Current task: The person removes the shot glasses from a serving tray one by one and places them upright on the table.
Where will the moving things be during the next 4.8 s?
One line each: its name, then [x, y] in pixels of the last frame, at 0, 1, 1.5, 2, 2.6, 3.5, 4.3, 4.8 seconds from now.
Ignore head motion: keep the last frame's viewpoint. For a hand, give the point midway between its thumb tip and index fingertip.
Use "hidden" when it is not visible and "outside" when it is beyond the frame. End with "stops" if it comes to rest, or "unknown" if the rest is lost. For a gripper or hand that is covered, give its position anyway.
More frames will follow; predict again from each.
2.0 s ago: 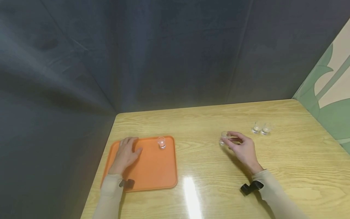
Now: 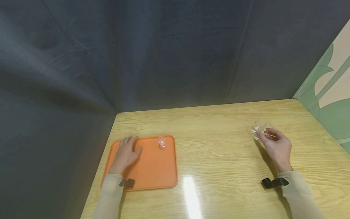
right hand: [267, 131] [246, 130] [227, 139] [216, 144] [202, 148] [182, 147] [170, 144] [166, 141]

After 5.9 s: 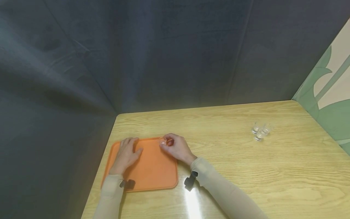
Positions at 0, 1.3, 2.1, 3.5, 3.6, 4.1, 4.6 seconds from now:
clear shot glass: [163, 144] [171, 146] [184, 145] [213, 140] [216, 139] [239, 134] [264, 128]
right hand: [166, 142] [173, 143] [187, 140] [218, 136] [221, 135] [245, 130] [267, 124]

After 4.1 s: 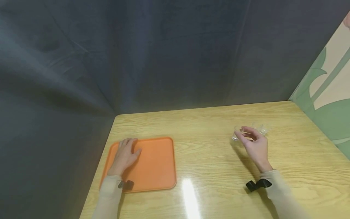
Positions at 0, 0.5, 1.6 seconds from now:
clear shot glass: [237, 134] [261, 128] [269, 136]
right hand: [243, 130] [264, 124] [276, 134]

